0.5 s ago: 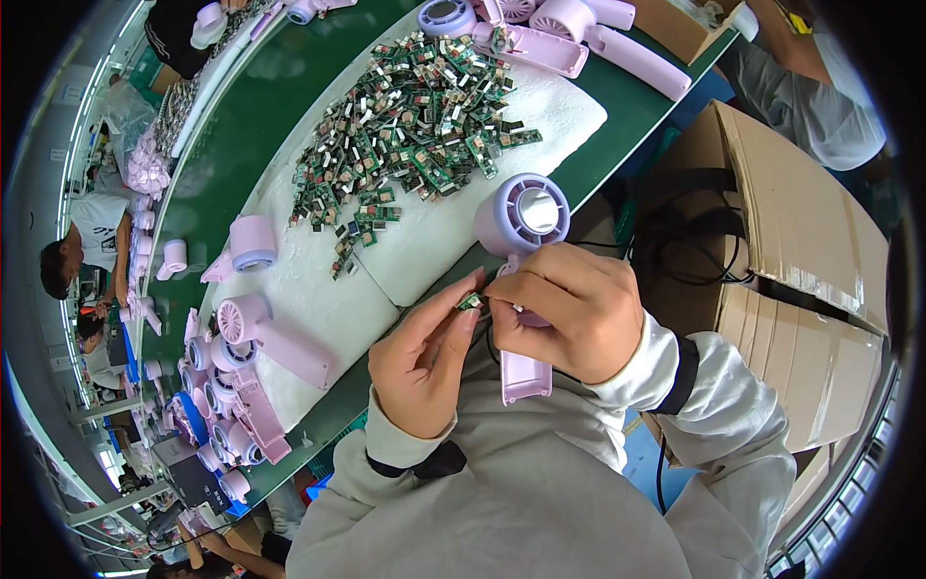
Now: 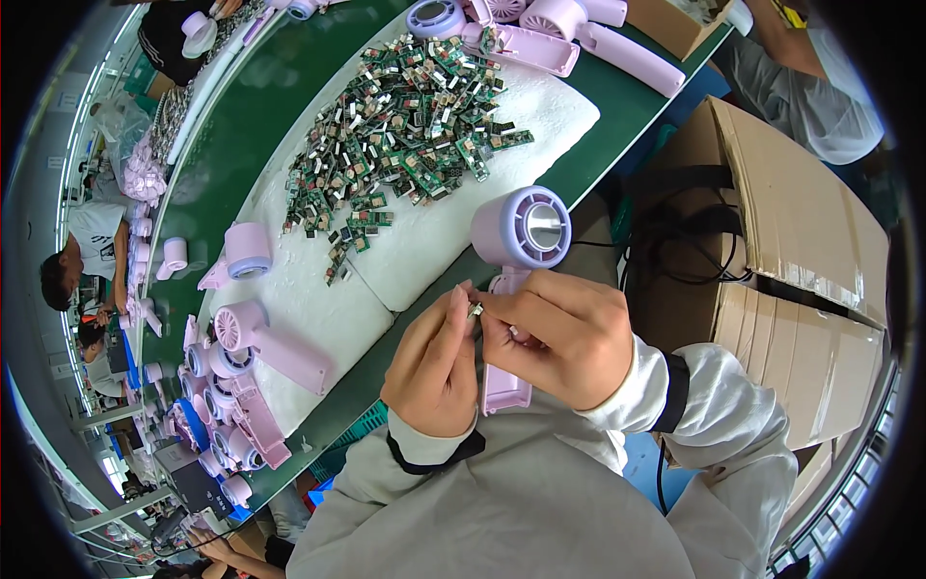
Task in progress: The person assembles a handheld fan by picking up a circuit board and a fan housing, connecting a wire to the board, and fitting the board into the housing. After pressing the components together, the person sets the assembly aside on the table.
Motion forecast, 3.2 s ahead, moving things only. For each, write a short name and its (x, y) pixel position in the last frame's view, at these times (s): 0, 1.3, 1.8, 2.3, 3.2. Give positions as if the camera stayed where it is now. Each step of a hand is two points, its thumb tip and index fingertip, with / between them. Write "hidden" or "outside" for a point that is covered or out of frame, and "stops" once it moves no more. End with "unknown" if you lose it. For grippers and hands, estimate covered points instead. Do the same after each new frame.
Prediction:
small green circuit board: (475, 308) (438, 291) (452, 304) (460, 304) (286, 356)
lilac handheld fan housing: (514, 284) (462, 275) (479, 281) (477, 282) (362, 374)
left hand: (461, 321)/(459, 284) (426, 309)/(424, 277) (439, 320)/(438, 290) (444, 324)/(441, 295) (301, 412)/(325, 331)
right hand: (501, 323)/(488, 307) (466, 300)/(456, 286) (480, 304)/(467, 293) (487, 308)/(472, 299) (472, 429)/(455, 400)

